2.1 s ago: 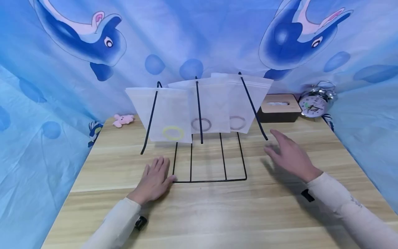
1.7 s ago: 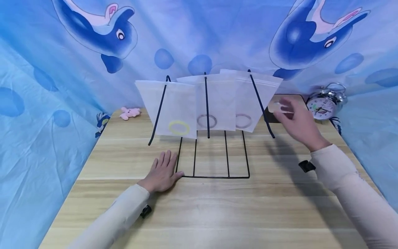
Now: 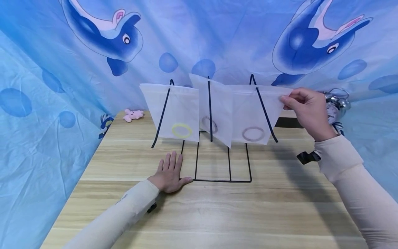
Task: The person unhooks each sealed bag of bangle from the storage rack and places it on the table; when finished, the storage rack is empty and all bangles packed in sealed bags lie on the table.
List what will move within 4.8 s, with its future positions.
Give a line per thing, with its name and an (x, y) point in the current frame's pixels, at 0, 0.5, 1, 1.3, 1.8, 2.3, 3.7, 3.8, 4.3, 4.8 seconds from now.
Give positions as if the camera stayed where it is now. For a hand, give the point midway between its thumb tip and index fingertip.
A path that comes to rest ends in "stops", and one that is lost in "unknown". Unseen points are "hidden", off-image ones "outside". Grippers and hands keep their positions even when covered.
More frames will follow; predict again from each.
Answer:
white sealed bag with pinkish-brown bangle: (255, 114) (258, 122) (259, 133) (262, 142) (266, 148) (277, 163) stops
right hand: (279, 98) (285, 104) (291, 114) (296, 121) (303, 128) (317, 137) (291, 135) stops

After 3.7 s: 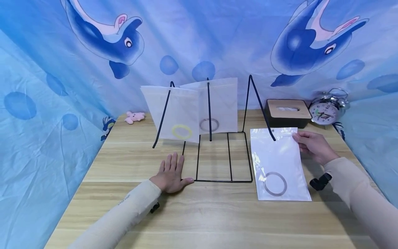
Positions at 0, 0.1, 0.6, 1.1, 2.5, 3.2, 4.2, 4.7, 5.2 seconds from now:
white sealed bag with pinkish-brown bangle: (278, 163) (277, 160) (277, 159) (278, 162) (265, 168) stops
white sealed bag with dark brown bangle: (215, 106) (215, 106) (215, 106) (215, 106) (215, 106) (212, 108) (214, 116) (217, 120) (215, 125)
right hand: (291, 135) (291, 133) (288, 135) (289, 134) (238, 87) (228, 91) (228, 97) (231, 100) (232, 102)

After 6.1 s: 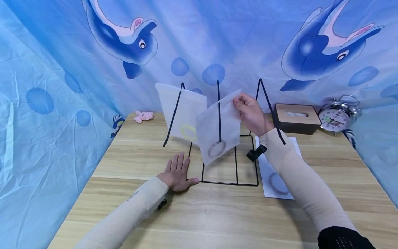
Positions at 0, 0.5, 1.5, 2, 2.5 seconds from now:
white sealed bag with dark brown bangle: (219, 128) (216, 137) (223, 150) (222, 156) (232, 174)
right hand: (230, 98) (222, 103) (220, 119) (220, 126) (224, 146)

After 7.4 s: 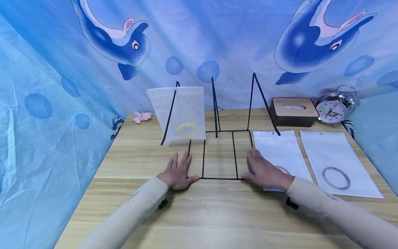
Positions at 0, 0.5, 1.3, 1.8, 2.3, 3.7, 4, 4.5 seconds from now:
white sealed bag with yellow bangle: (180, 113) (180, 113) (180, 113) (181, 113) (181, 114) (178, 139) (177, 145) (173, 152)
right hand: (245, 162) (239, 168) stops

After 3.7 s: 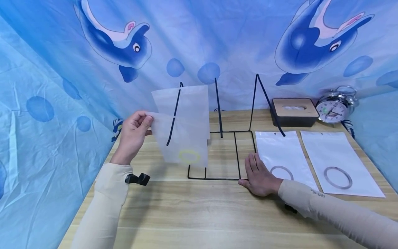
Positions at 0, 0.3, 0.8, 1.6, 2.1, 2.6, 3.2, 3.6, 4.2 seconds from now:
white sealed bag with yellow bangle: (180, 140) (180, 146) (178, 153) (176, 174) (171, 185) (168, 171) (169, 158) (170, 158) (170, 162)
left hand: (149, 117) (148, 119) (146, 127) (141, 147) (149, 147) (150, 141) (151, 133) (150, 133) (152, 112)

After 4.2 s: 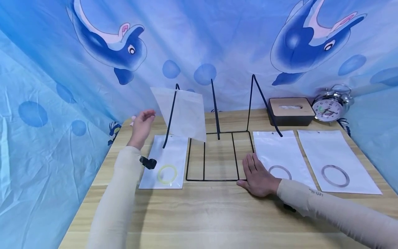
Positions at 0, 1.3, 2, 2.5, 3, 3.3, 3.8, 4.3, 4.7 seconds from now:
white sealed bag with pale white bangle: (182, 114) (179, 119) (178, 136) (175, 149) (171, 161) (169, 163) (157, 179) (130, 189) (120, 184)
left hand: (149, 114) (149, 100) (144, 120) (140, 130) (136, 139) (132, 144) (121, 158) (100, 161) (97, 152)

